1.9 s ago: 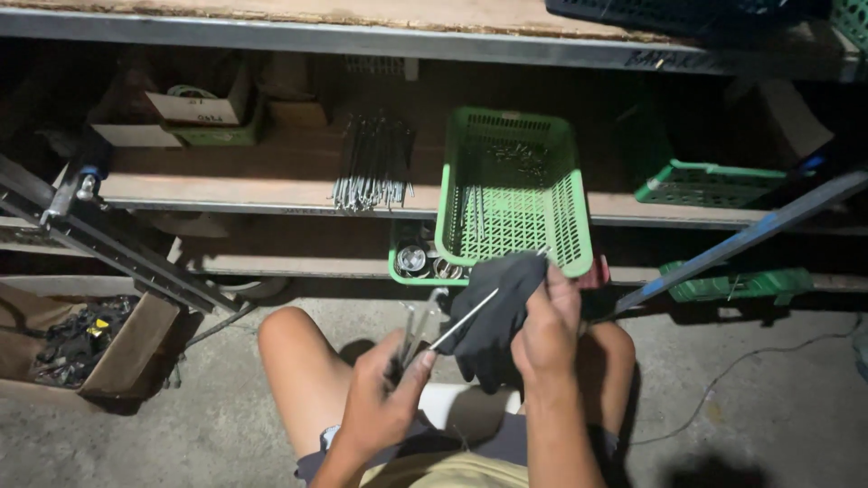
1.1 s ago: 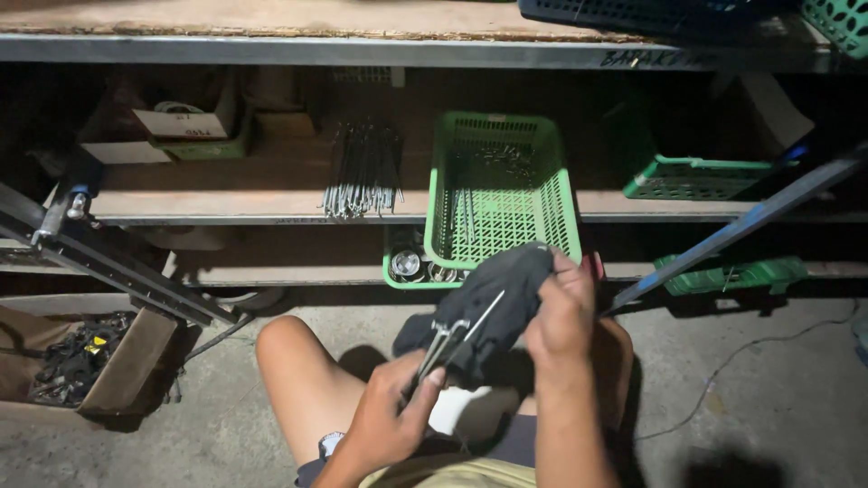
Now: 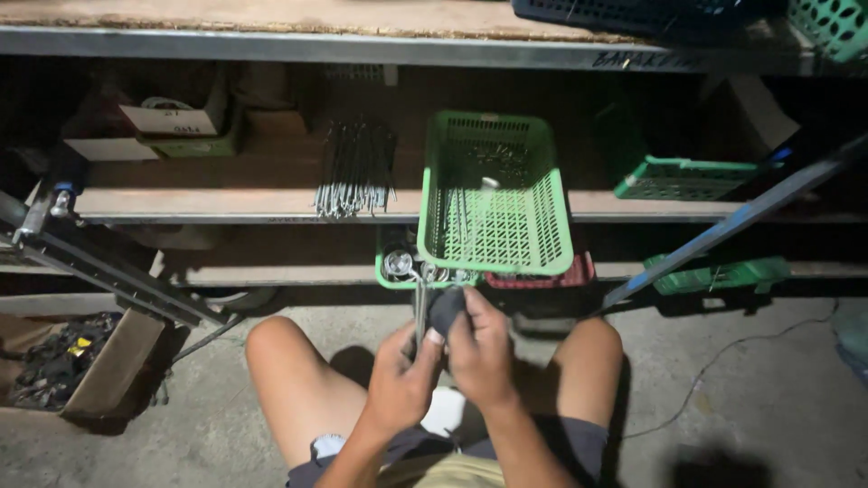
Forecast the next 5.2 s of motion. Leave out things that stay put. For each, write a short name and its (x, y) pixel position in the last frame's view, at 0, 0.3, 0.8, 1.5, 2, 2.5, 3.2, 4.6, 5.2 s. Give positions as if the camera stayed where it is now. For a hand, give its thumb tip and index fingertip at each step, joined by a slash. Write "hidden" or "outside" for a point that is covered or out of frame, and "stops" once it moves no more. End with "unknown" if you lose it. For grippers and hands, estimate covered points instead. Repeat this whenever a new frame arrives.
dark gray cloth: (448, 314) (477, 303) (460, 318) (456, 326) (478, 324) (483, 307) (469, 305) (481, 325) (451, 340)
bunch of metal spokes: (420, 314) (432, 329) (440, 316) (428, 334) (412, 335) (461, 376) (450, 367) (399, 313) (459, 187)
metal spoke: (465, 258) (482, 280) (480, 258) (474, 272) (479, 302) (492, 308) (474, 303) (440, 258) hidden
left hand: (436, 332)/(433, 360) (448, 350)/(448, 378) (452, 333)/(448, 358) (445, 339)/(444, 366) (432, 346)/(426, 380) (453, 391)/(450, 401) (440, 381)/(433, 392) (416, 321)/(415, 354) (441, 199)/(448, 204)
right hand: (457, 312)/(448, 323) (494, 262)/(480, 264) (470, 304)/(465, 327) (463, 307)/(460, 333) (505, 278)/(489, 275) (518, 262)/(506, 257) (501, 255)/(486, 265) (526, 272)/(513, 276) (484, 294)/(471, 302)

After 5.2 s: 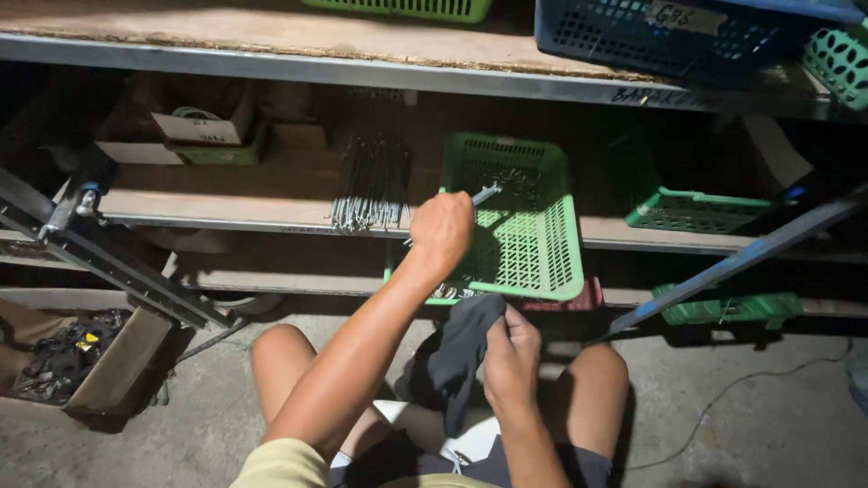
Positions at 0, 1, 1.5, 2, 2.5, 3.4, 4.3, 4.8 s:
dark gray cloth: (454, 355) (490, 331) (478, 327) (472, 352) (475, 325) (454, 337) (484, 322) (465, 344)
bunch of metal spokes: (469, 203) (448, 306) (426, 304) (444, 319) (415, 328) (427, 320) (456, 359) (435, 323)
metal spoke: hidden (482, 312) (482, 273) (498, 279) (469, 309) (475, 292) (486, 312) (481, 278)
left hand: (451, 214)/(458, 219) (449, 319)/(452, 352) (442, 324)/(433, 343) (452, 337)/(439, 365) (432, 350)/(412, 376) (439, 340)/(437, 365) (450, 379)/(438, 385) (445, 343)/(452, 365)
right hand: (490, 312)/(476, 319) (522, 284)/(510, 278) (493, 293)/(482, 291) (475, 320)/(476, 336) (494, 282)/(487, 281) (460, 331)/(446, 342) (513, 288)/(511, 280) (472, 321)/(469, 341)

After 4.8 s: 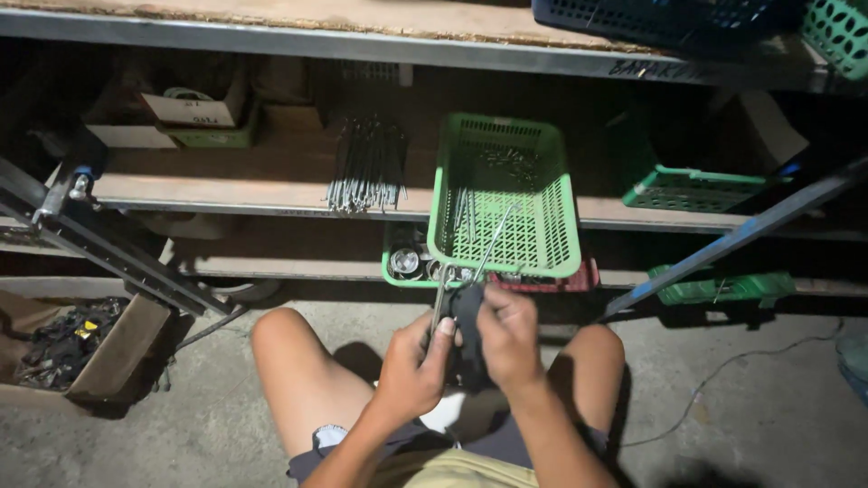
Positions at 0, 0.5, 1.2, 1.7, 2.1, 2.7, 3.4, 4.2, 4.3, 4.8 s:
dark gray cloth: (468, 325) (463, 326) (456, 321) (485, 308) (485, 308) (491, 310) (502, 309) (472, 328) (479, 326) (488, 311)
bunch of metal spokes: (438, 305) (433, 305) (439, 317) (432, 330) (460, 334) (449, 331) (465, 342) (477, 173) (477, 187) (473, 277)
metal spoke: (484, 260) (479, 265) (475, 258) (486, 300) (492, 297) (493, 299) (501, 301) hidden hidden hidden
left hand: (449, 324)/(456, 346) (452, 323)/(452, 339) (448, 328)/(454, 335) (447, 348)/(451, 370) (459, 356)/(446, 355) (458, 343)/(456, 370) (450, 363)/(441, 367) (494, 197)/(456, 200) (477, 205)/(457, 229) (471, 294)/(477, 302)
right hand: (475, 303)/(472, 323) (474, 313)/(491, 328) (460, 314)/(448, 310) (520, 264)/(513, 261) (523, 280)/(512, 279) (523, 276)/(517, 285) (539, 270)/(530, 268) (510, 291)/(502, 287) (520, 290)/(508, 285) (496, 275)/(490, 272)

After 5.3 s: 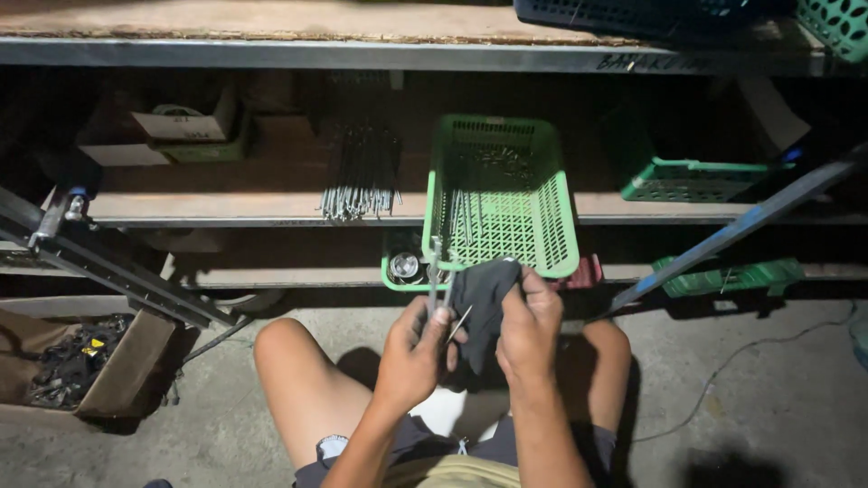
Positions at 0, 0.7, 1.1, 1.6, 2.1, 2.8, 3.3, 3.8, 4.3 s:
dark gray cloth: (481, 305) (465, 327) (485, 319) (463, 340) (472, 323) (477, 312) (485, 315) (481, 307) (476, 329)
bunch of metal spokes: (438, 287) (429, 287) (437, 323) (450, 318) (434, 313) (426, 310) (444, 329) (454, 368) (424, 337)
metal spoke: (469, 309) (486, 259) (489, 296) (488, 261) (497, 273) (483, 288) (490, 293) (481, 301) (478, 307)
left hand: (445, 308)/(449, 322) (446, 312)/(447, 313) (446, 344)/(447, 364) (449, 339)/(435, 341) (449, 332)/(452, 324) (443, 331)/(436, 342) (446, 353)/(425, 366) (424, 376)/(420, 377) (434, 351)/(437, 367)
right hand: (501, 275)/(496, 272) (461, 306)/(452, 308) (507, 290)/(505, 269) (472, 321)/(457, 312) (483, 304)/(478, 301) (501, 292)/(497, 271) (517, 274)/(513, 261) (520, 276)/(517, 257) (500, 303)/(501, 274)

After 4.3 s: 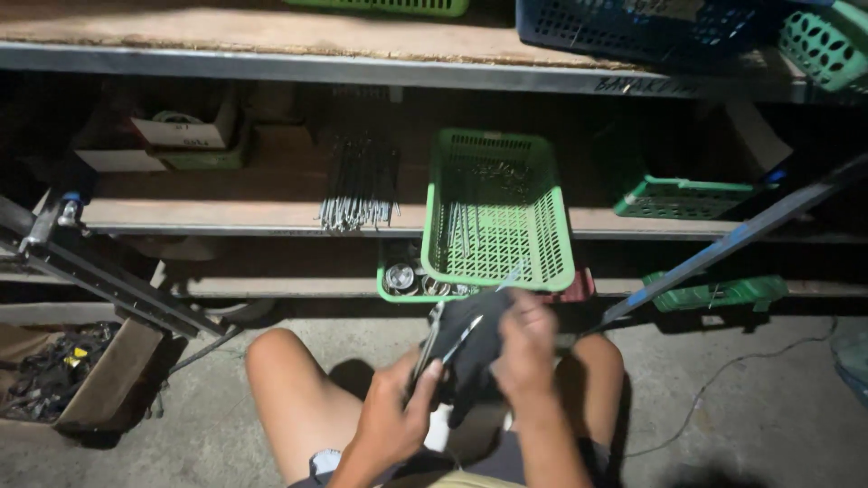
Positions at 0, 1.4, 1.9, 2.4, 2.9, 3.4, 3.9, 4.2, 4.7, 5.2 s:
dark gray cloth: (475, 342) (467, 344) (473, 326) (490, 302) (498, 311) (466, 317) (457, 344) (444, 348) (458, 340) (466, 353)
bunch of metal spokes: (425, 350) (465, 186) (448, 224) (413, 291) (440, 328) (481, 324) (423, 337) (408, 342) (443, 366) (432, 332)
metal spoke: hidden hidden hidden (483, 288) (506, 292) (495, 262) (478, 283) (473, 291) (474, 298) (491, 292)
left hand: (435, 364)/(438, 380) (436, 206)/(440, 204) (438, 249)/(435, 267) (420, 288)/(440, 297) (457, 337)/(455, 358) (450, 336)/(454, 324) (441, 349)/(432, 378) (426, 352)/(437, 349) (429, 380)/(438, 374) (439, 348)/(437, 349)
right hand: (499, 316)/(500, 288) (502, 306)/(490, 307) (515, 321)/(493, 313) (512, 274)/(504, 252) (536, 272)/(527, 263) (469, 316)/(459, 311) (456, 322)/(448, 311) (448, 326)/(435, 320) (466, 315)/(458, 305) (467, 314)/(462, 304)

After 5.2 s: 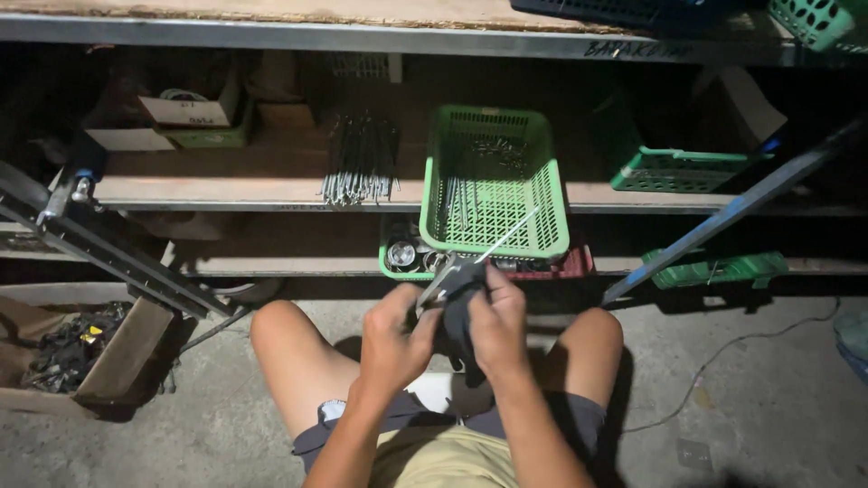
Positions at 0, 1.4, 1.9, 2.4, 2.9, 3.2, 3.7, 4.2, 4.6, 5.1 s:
dark gray cloth: (461, 314) (448, 313) (479, 296) (480, 294) (483, 291) (470, 307) (462, 296) (466, 301) (466, 295) (456, 303)
bunch of metal spokes: (429, 293) (420, 289) (426, 317) (426, 322) (417, 300) (445, 302) (432, 318) (432, 327) (439, 332) (437, 306)
metal spoke: (486, 255) (470, 248) (471, 281) (475, 283) (473, 275) (483, 253) (470, 271) (465, 290) (471, 285) (473, 255)
left hand: (435, 308)/(433, 308) (424, 296)/(422, 300) (421, 337)/(425, 344) (430, 343)/(416, 358) (422, 315)/(403, 332) (452, 314)/(445, 323) (435, 329)/(425, 343) (426, 342)/(419, 354) (429, 346)/(420, 354) (436, 322)/(429, 334)
right hand: (462, 278)/(457, 268) (451, 287)/(437, 261) (503, 243)/(496, 244) (508, 244)/(502, 243) (512, 249)/(501, 245) (474, 270)/(469, 256) (471, 270)/(471, 252) (492, 258)/(489, 251) (496, 263)/(489, 248) (466, 261)/(460, 255)

